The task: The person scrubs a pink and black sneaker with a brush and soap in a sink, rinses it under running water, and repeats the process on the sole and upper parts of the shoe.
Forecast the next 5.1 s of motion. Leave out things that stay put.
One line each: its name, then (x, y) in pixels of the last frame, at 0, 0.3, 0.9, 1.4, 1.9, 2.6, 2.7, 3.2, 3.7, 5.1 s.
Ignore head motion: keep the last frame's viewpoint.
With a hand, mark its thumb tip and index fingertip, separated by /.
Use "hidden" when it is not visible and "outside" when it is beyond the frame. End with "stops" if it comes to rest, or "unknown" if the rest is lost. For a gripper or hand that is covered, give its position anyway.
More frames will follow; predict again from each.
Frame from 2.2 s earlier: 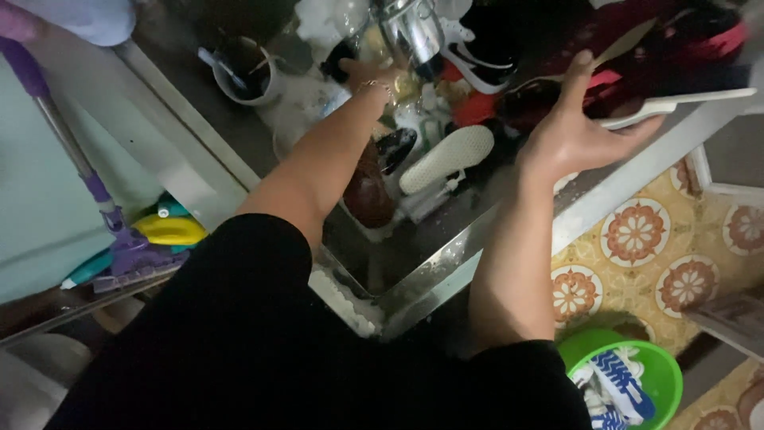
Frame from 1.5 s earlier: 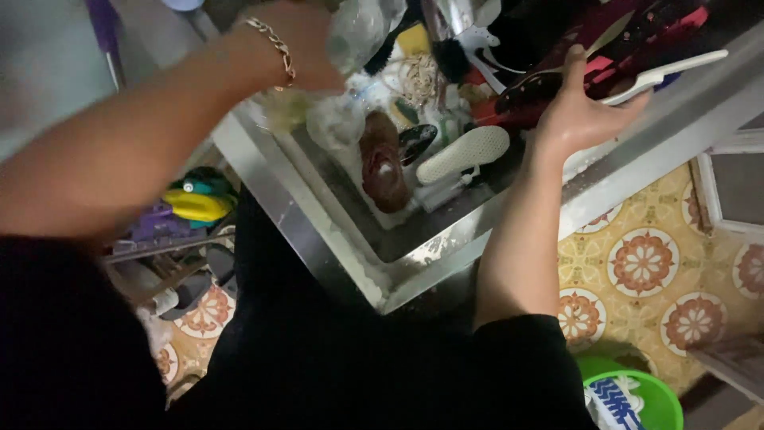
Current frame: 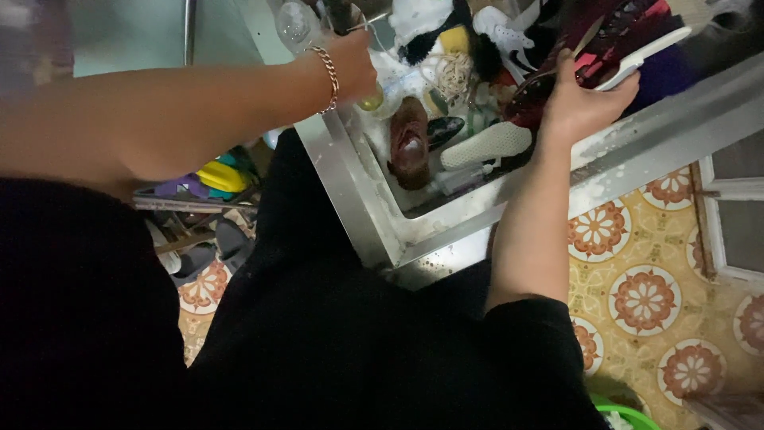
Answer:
pink and black sneaker: (591, 54) (591, 56) (582, 60) (586, 64) (440, 77) (377, 32) (380, 31) (393, 62) (434, 173) (453, 185)
white scrub brush: (645, 54) (644, 56) (649, 60) (648, 73) (490, 75) (476, 107) (474, 111) (465, 133) (460, 192) (437, 204)
clear bottle of yellow soap: (328, 57) (328, 58) (381, 34) (451, 13) (396, 11) hidden hidden hidden hidden hidden
left hand: (335, 89)/(343, 86) (339, 88)/(347, 88) (346, 60)/(348, 38) (455, 41)/(435, 32) (443, 155)/(428, 99) (376, 138)/(347, 63) (374, 135)/(349, 57) (367, 145)/(358, 49) (390, 225)/(420, 165) (399, 238)/(415, 199)
right hand: (568, 53)/(623, 59) (566, 55)/(619, 59) (573, 48)/(636, 70) (576, 56)/(617, 63) (461, 75)/(466, 80) (386, 83)/(390, 79) (389, 85)/(391, 81) (468, 159)/(474, 137) (450, 206)/(461, 196) (432, 211)/(447, 210)

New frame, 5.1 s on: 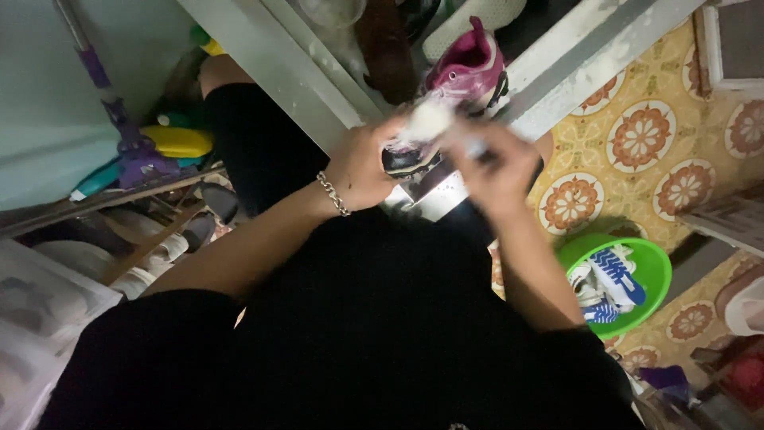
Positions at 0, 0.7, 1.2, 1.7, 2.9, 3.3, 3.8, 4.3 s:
pink and black sneaker: (454, 93) (439, 106) (444, 104) (444, 87) (437, 113) (443, 104) (450, 123) (435, 144)
white scrub brush: (444, 125) (505, 79) (473, 111) (436, 128) (566, 47) (576, 77) (547, 134) (496, 147)
left hand: (408, 170)/(414, 122) (419, 171)/(415, 132) (417, 174)/(416, 123) (406, 167)/(400, 109) (400, 176)/(407, 121) (422, 176)/(415, 74) (434, 155)/(447, 143) (454, 180)/(452, 144)
right hand: (441, 135)/(457, 129) (483, 98)/(499, 102) (461, 124)/(478, 125) (444, 129)/(464, 130) (563, 75)/(559, 78) (501, 116)/(532, 87) (557, 174)/(545, 143) (491, 157)/(505, 148)

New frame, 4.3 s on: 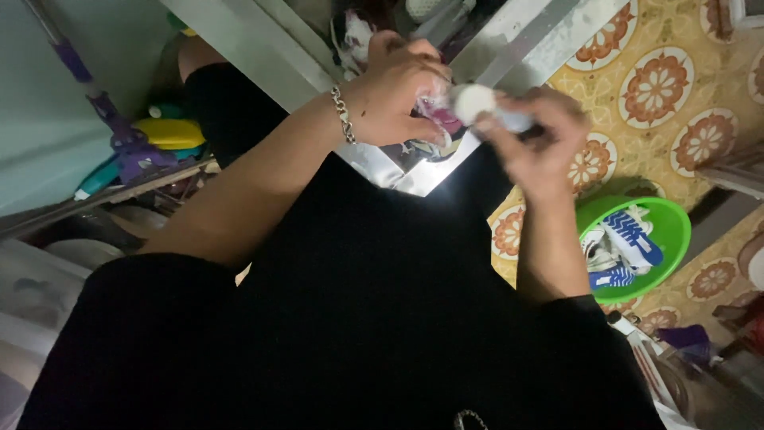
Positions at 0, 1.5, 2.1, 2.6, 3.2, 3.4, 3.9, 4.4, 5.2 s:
pink and black sneaker: (424, 110) (427, 93) (426, 86) (399, 73) (409, 83) (408, 83) (405, 89) (401, 94) (398, 109)
white scrub brush: (487, 107) (501, 77) (488, 90) (513, 92) (416, 149) (416, 144) (429, 131) (428, 130) (441, 108)
left hand: (447, 148)/(443, 109) (442, 133)/(426, 118) (443, 140)/(436, 115) (409, 141)/(412, 121) (413, 165)/(408, 112) (418, 171)/(410, 116) (408, 168)/(406, 108) (408, 181)/(397, 109) (378, 170)/(394, 144)
right hand: (482, 118)/(498, 107) (479, 95)/(496, 78) (479, 100)/(494, 88) (502, 99)/(527, 97) (417, 139)/(428, 129) (425, 133)/(440, 127) (431, 131)/(447, 123) (426, 137)/(443, 127) (442, 112)/(457, 101)

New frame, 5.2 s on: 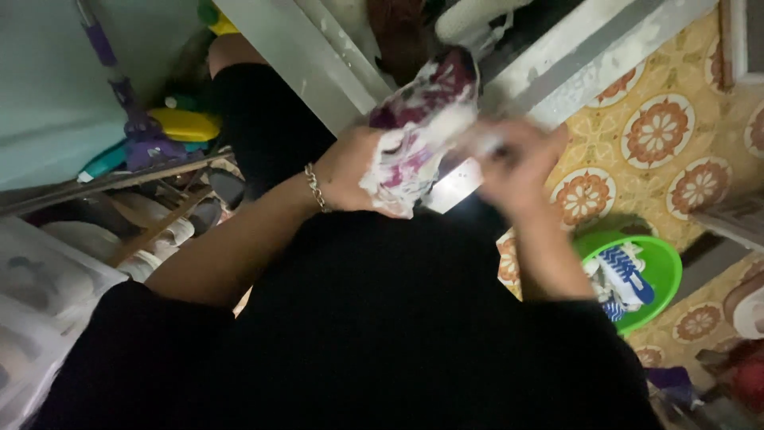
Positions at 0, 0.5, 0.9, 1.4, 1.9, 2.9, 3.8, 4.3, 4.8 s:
pink and black sneaker: (420, 125) (416, 120) (403, 109) (408, 117) (403, 121) (426, 96) (429, 93) (421, 93) (420, 99)
white scrub brush: (466, 129) (498, 73) (498, 66) (506, 79) (516, 84) (475, 127) (468, 135) (465, 143) (464, 148)
left hand: (394, 182)/(413, 159) (331, 152)/(356, 154) (366, 147)/(334, 160) (350, 135)/(336, 156) (405, 155)/(403, 136) (409, 95)/(421, 85) (443, 154)/(438, 104) (409, 151)/(403, 156) (405, 151)/(397, 159)
right hand: (466, 134)/(481, 124) (526, 86)/(509, 76) (508, 82)/(486, 103) (462, 104)/(476, 116) (473, 103)/(482, 118) (474, 138)/(485, 129) (481, 136)/(492, 129) (472, 135)/(481, 131) (472, 145)/(481, 137)

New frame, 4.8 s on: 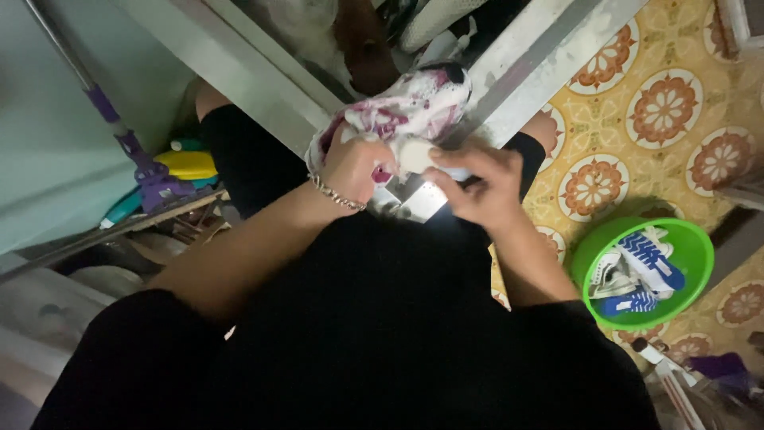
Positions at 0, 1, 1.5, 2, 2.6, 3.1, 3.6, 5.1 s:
white scrub brush: (430, 161) (433, 159) (429, 157) (421, 141) (471, 88) (465, 96) (440, 119) (448, 73)
left hand: (387, 168)/(380, 178) (393, 169)/(381, 175) (396, 166)/(386, 174) (377, 161)/(368, 158) (376, 148)/(379, 135) (374, 154)/(389, 125) (376, 145)/(384, 128) (309, 81)/(420, 76)
right hand: (436, 157)/(444, 149) (434, 152)/(444, 143) (434, 155)/(443, 143) (428, 140)/(439, 132) (452, 117)/(462, 114) (451, 122)/(454, 114) (429, 131)/(442, 120) (436, 106)/(441, 96)

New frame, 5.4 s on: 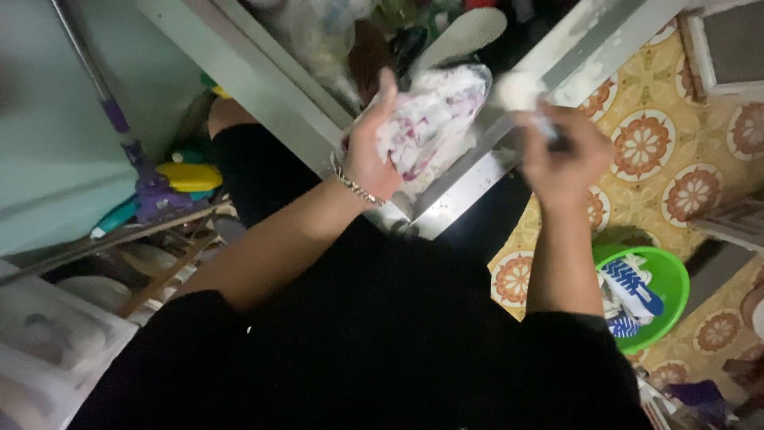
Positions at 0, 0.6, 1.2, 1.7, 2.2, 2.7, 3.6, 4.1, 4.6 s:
pink and black sneaker: (430, 123) outside outside outside hidden hidden hidden hidden hidden
white scrub brush: (528, 102) (667, 172) (647, 172) (593, 163) (514, 112) (513, 118) (507, 101) (477, 128) (416, 176)
pink insole with white underside: (460, 38) (460, 38) (466, 34) (466, 16) (469, 128) (464, 132) (461, 131) (456, 127) (450, 126)
left hand: (387, 74)/(439, 83) (435, 21)/(413, 17) (467, 32)/(449, 18) (458, 19)/(457, 7) (436, 186)/(440, 111) (417, 185)/(422, 154) (414, 183)/(419, 159) (426, 183)/(431, 152) (428, 183)/(427, 142)
right hand: (531, 120)/(536, 115) (656, 194)/(662, 191) (640, 194)/(649, 184) (585, 180)/(600, 167) (508, 128)/(520, 121) (499, 136)/(511, 132) (480, 127)/(492, 120) (468, 141)/(483, 139) (418, 180)/(432, 172)

